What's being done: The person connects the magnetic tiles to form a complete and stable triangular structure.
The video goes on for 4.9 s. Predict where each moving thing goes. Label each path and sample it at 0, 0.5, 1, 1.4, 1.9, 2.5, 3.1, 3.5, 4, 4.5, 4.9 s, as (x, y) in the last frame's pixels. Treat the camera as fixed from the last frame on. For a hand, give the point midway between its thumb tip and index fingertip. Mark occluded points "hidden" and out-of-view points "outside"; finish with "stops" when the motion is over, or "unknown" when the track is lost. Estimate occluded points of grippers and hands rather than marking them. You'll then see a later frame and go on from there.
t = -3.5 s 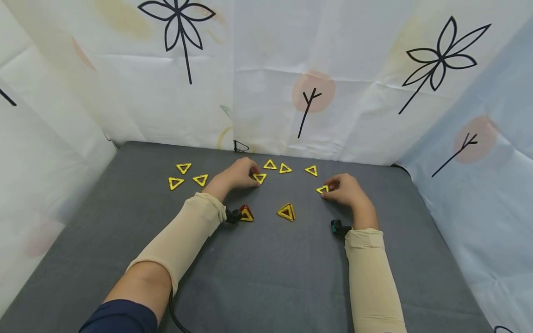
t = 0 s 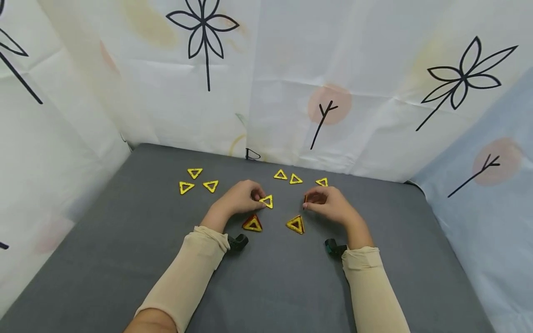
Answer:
yellow and red triangular magnetic tile: (305, 199) (299, 196) (289, 198) (287, 199) (286, 200) (284, 201) stops
left hand: (264, 203) (266, 203) (269, 203) (270, 204) (273, 205) (274, 206) (273, 206) (267, 199) (225, 179) (209, 185) (210, 186)
right hand: (303, 202) (298, 199) (287, 198) (286, 199) (284, 202) (282, 203) stops

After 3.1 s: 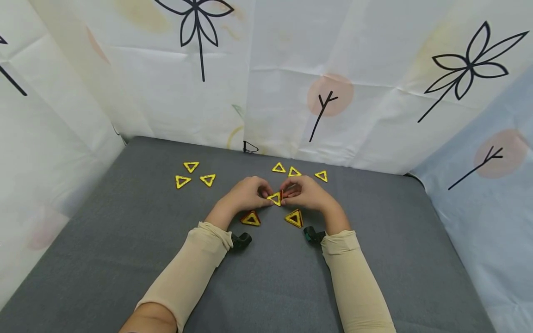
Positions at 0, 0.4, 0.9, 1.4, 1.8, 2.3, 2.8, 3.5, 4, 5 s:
yellow and red triangular magnetic tile: (208, 179) (208, 179) (208, 180) (208, 180) (208, 181) (213, 179) (234, 178) (268, 190) (274, 193) (276, 195)
left hand: (271, 201) (265, 193) (222, 174) (206, 180) (206, 181) (210, 180) (233, 180) (266, 193) (272, 195) (274, 195)

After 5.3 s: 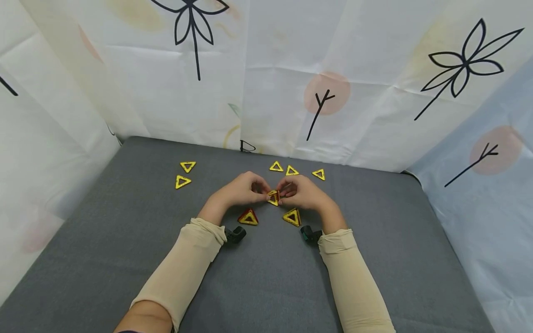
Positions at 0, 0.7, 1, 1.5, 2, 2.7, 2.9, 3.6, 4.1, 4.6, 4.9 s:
left hand: (269, 197) (269, 199) (269, 199) (268, 199) (265, 201) (266, 200) (266, 200) (265, 201) (258, 191) (230, 177) (206, 170)

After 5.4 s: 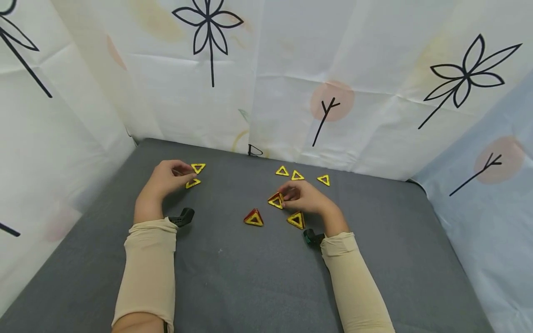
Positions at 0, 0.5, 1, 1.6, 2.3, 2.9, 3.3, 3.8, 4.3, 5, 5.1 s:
yellow and red triangular magnetic tile: (192, 183) (193, 183) (198, 183) (223, 181) (260, 191) (271, 198) (274, 199) stops
left hand: (192, 174) (192, 181) (199, 185) (224, 184) (260, 195) (270, 202) stops

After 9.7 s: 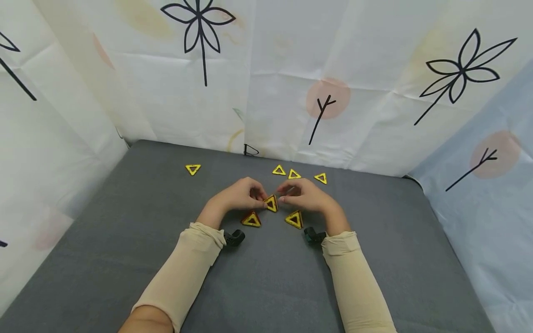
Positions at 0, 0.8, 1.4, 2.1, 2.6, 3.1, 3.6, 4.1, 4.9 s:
yellow and red triangular magnetic tile: (279, 170) (279, 170) (279, 170) (267, 176) (264, 181) (263, 182) (262, 184) (265, 185) (272, 189)
yellow and red triangular magnetic tile: (294, 175) (293, 175) (291, 179) (292, 184) (291, 185) (293, 185) (293, 183) (289, 181) (280, 186)
left hand: (265, 205) (262, 187) (276, 171) (264, 183) (260, 185) (259, 185) (260, 184) (262, 185) (269, 189)
right hand: (278, 197) (295, 173) (290, 179) (291, 185) (290, 186) (291, 187) (292, 186) (288, 184) (279, 188)

